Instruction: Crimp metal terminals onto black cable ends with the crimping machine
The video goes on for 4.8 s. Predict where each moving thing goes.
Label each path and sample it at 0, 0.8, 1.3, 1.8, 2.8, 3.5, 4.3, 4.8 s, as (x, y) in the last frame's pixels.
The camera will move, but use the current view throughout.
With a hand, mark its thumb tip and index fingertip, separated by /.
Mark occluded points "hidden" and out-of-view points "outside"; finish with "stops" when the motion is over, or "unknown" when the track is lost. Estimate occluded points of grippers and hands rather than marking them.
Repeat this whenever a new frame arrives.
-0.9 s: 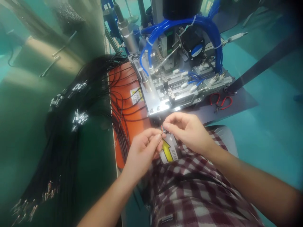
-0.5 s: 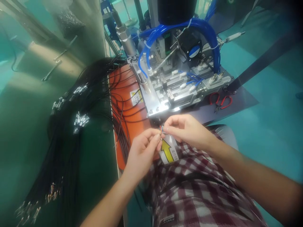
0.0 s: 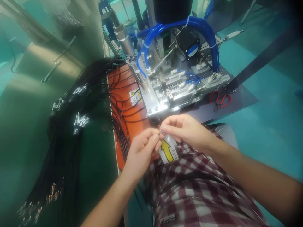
black cable with exposed colored wires: (160, 131) (164, 133) (165, 135) (163, 133) (164, 134) (164, 134) (172, 136) (165, 134)
left hand: (161, 133)/(163, 140) (164, 136)/(166, 144) (167, 138)/(166, 144) (166, 136)/(163, 142) (166, 135)/(162, 140) (164, 134)/(164, 135) (172, 139)/(169, 136) (167, 136)/(164, 136)
right hand: (160, 130)/(163, 134) (164, 133)/(166, 137) (166, 131)/(162, 132) (171, 136)/(162, 134) (172, 137)/(168, 133) (167, 135)/(169, 140) (173, 135)/(179, 143) (171, 134)/(168, 138)

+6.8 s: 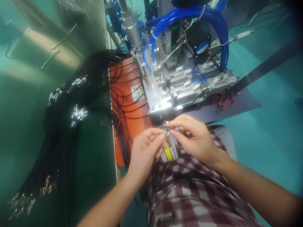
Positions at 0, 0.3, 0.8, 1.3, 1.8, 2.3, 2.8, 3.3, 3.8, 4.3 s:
left hand: (165, 135)/(165, 136) (165, 134)/(166, 136) (167, 136)/(166, 137) (165, 136)/(165, 137) (166, 135)/(166, 136) (166, 137)/(166, 136) (169, 140)/(167, 138) stops
right hand: (173, 130)/(167, 127) (173, 132)/(171, 133) (172, 131)/(171, 130) (173, 134)/(170, 133) (174, 137)/(171, 138) (168, 134)/(169, 138) (169, 136)/(171, 134) (176, 137)/(171, 140) (173, 134)/(175, 138) (174, 140)/(172, 143)

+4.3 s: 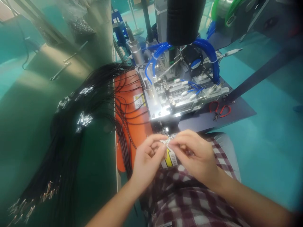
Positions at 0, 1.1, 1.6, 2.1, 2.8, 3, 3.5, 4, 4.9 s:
black cable with exposed colored wires: (167, 143) (164, 142) (167, 144) (169, 150) (166, 144) stops
left hand: (168, 144)/(167, 140) (164, 143)/(163, 149) (166, 145)/(163, 150) (171, 153)/(168, 156) (167, 146)/(165, 150) (168, 146)/(165, 151) (167, 146)/(165, 147) (168, 145)/(164, 150) (166, 145)/(164, 149)
right hand: (173, 145)/(171, 147) (171, 143)/(166, 140) (169, 144)/(169, 148) (169, 147)/(169, 151) (168, 143)/(168, 145) (170, 143)/(169, 147) (170, 142)/(171, 148) (169, 144)/(171, 149) (166, 144)/(168, 148)

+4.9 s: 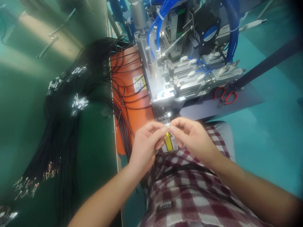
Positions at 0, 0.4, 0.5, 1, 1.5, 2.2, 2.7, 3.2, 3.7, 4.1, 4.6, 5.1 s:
black cable with exposed colored wires: (168, 127) (171, 129) (172, 129) (171, 128) (170, 129) (165, 117) (165, 115) (165, 117) (168, 119) (170, 121) (168, 120) (165, 119)
left hand: (168, 128)/(165, 132) (171, 131)/(167, 133) (171, 132)/(168, 133) (171, 130)/(168, 135) (173, 132)/(170, 137) (166, 116)/(161, 122) (166, 114)/(163, 121) (165, 116)/(163, 118) (167, 117)/(166, 123) (171, 122)/(169, 125) (167, 121)/(164, 127) (167, 119)/(164, 126)
right hand: (168, 128)/(169, 132) (174, 128)/(175, 134) (173, 128)/(175, 134) (173, 127)/(174, 132) (173, 127)/(173, 133) (171, 112)/(172, 118) (166, 114)/(168, 119) (165, 115)/(169, 123) (173, 121)/(171, 127) (174, 120)/(174, 125) (170, 118)/(171, 123) (166, 116)/(167, 121)

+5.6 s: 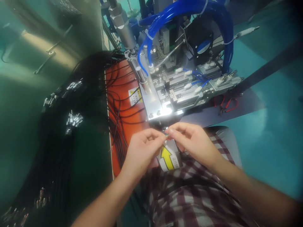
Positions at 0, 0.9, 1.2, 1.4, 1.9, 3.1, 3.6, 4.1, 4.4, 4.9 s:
black cable with exposed colored wires: (166, 136) (167, 130) stops
left hand: (168, 135)/(165, 143) (160, 135)/(167, 132) (159, 135)/(167, 130) (160, 135)/(167, 130) (159, 137)/(166, 129) (159, 135)/(165, 130) (159, 135)/(165, 130) stops
right hand: (167, 132)/(167, 137) (169, 125)/(172, 132) (169, 125)/(172, 131) (168, 126)/(172, 131) (169, 125)/(171, 130) (167, 123)/(172, 133) (170, 124)/(171, 132) stops

